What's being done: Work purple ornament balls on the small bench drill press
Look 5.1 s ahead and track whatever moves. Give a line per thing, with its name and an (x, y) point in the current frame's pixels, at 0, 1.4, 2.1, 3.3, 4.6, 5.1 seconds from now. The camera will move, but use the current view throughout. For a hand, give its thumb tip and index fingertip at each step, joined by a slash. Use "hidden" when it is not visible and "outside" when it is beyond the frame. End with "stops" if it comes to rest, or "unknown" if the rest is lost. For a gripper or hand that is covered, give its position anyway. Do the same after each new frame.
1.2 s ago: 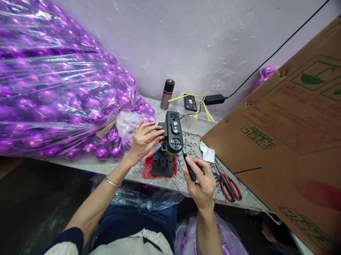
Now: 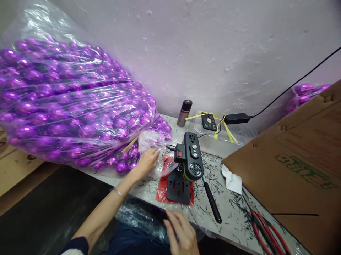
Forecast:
shiny purple ornament ball: hidden (162, 194) (155, 181) (169, 177) (180, 180) (177, 177)
left hand: (156, 156)/(159, 154) (158, 187)/(165, 191) (156, 182)/(154, 173) (167, 174)/(166, 169) (184, 189)/(181, 174) (179, 184)/(176, 170)
right hand: (171, 222)/(166, 211) (168, 223)/(173, 205) (154, 246)/(158, 226) (186, 252)/(181, 240) (181, 252)/(177, 239) (182, 251)/(178, 236)

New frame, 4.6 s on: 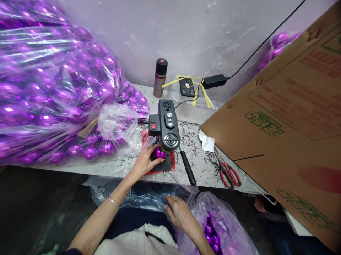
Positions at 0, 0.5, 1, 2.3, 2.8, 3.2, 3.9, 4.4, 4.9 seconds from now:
black drill press lever: (188, 169) (188, 169) (188, 169) (185, 177) (181, 177) (180, 177) (183, 177) (181, 176) (186, 175)
right hand: (167, 206)/(162, 197) (167, 205)/(163, 196) (167, 208)/(163, 200) (179, 168)/(174, 170) (179, 169)/(172, 171) (177, 169)/(172, 169) (181, 166)/(175, 171) (180, 169)/(172, 171) unknown

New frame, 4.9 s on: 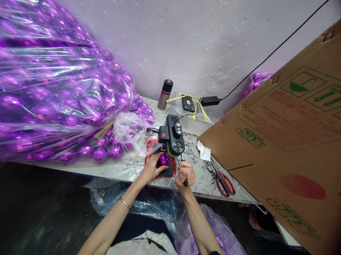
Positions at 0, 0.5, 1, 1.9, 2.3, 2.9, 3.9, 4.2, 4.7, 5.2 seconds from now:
black drill press lever: (190, 176) (195, 173) (181, 179) (194, 174) (193, 178) (190, 176) (196, 174) (195, 176) (186, 181) (184, 181)
shiny purple ornament ball: (166, 160) (165, 160) (165, 160) (157, 196) (151, 188) hidden hidden hidden hidden hidden
shiny purple ornament ball: hidden hidden hidden hidden hidden (149, 122) (158, 158) (164, 159) stops
left hand: (167, 166)/(164, 153) (167, 167)/(164, 153) (167, 166)/(164, 153) (155, 207)/(157, 188) (150, 192)/(158, 183) (154, 124)/(152, 120) (162, 162)/(155, 152) (167, 165)/(162, 153) stops

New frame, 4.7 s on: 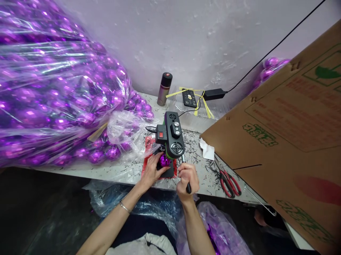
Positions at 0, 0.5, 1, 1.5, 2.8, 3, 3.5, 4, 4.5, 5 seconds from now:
black drill press lever: (188, 183) (185, 183) (181, 184) (195, 181) (192, 182) (194, 182) (198, 179) (197, 182) (186, 184) (185, 183)
shiny purple ornament ball: (165, 161) (166, 161) (165, 161) (162, 179) hidden hidden hidden hidden hidden hidden
shiny purple ornament ball: hidden hidden hidden hidden (147, 157) (151, 158) (158, 157) (166, 160) stops
left hand: (168, 167)/(163, 153) (168, 166)/(163, 154) (167, 165)/(164, 153) (163, 185)/(164, 170) (144, 154)/(147, 152) (150, 155)/(148, 149) (160, 159)/(154, 149) (166, 165)/(162, 152) (167, 167)/(164, 154) (167, 167)/(165, 154)
right hand: (186, 172)/(178, 178) (184, 175)/(176, 178) (182, 175)/(176, 178) (191, 166)/(184, 177) (188, 169)/(182, 179) (189, 167)/(183, 178) (191, 163)/(185, 174) (190, 166)/(184, 176) (185, 174)/(177, 178) (183, 175)/(176, 178)

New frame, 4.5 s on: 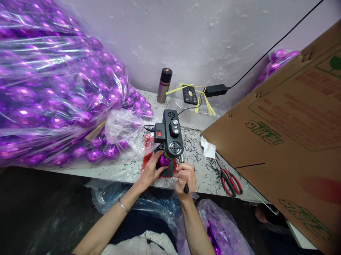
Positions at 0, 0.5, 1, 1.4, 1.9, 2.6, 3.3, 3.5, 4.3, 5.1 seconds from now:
black drill press lever: (185, 184) (184, 183) (199, 179) (193, 182) (192, 183) (197, 179) (197, 182) (196, 182) (185, 185) (179, 183)
shiny purple ornament ball: (165, 160) (164, 161) (160, 166) (156, 182) (156, 182) hidden hidden hidden hidden hidden
shiny purple ornament ball: hidden hidden hidden hidden (141, 134) (152, 158) (160, 154) (164, 160) stops
left hand: (166, 166)/(163, 153) (167, 166)/(164, 152) (164, 172)/(162, 158) (146, 129)/(145, 124) (139, 127)/(142, 128) (149, 156)/(150, 150) (163, 161)/(157, 150) (165, 166)/(161, 153) stops
right hand: (184, 174)/(176, 178) (182, 175)/(175, 178) (191, 164)/(185, 176) (187, 168)/(182, 179) (187, 169)/(180, 177) (189, 163)/(183, 173) (189, 165)/(183, 177) (189, 166)/(183, 177) (183, 175)/(175, 177) (170, 176)/(176, 165)

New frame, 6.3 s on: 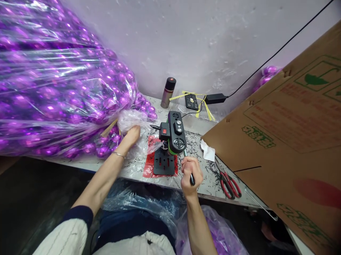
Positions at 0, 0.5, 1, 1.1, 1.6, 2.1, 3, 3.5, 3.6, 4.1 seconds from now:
black drill press lever: (191, 176) (191, 176) (192, 176) (192, 177) (192, 176) (193, 176) (191, 178) (186, 179) stops
shiny purple ornament ball: hidden hidden (138, 129) (137, 139) (155, 160) (163, 157) (166, 159) stops
right hand: (187, 164)/(181, 174) (188, 164)/(181, 174) (188, 164)/(182, 173) (188, 164)/(181, 173) (188, 164)/(182, 173) (188, 163)/(182, 172) (187, 166)/(181, 172) (184, 171)/(177, 174) (184, 171)/(177, 174) (174, 171)/(176, 163)

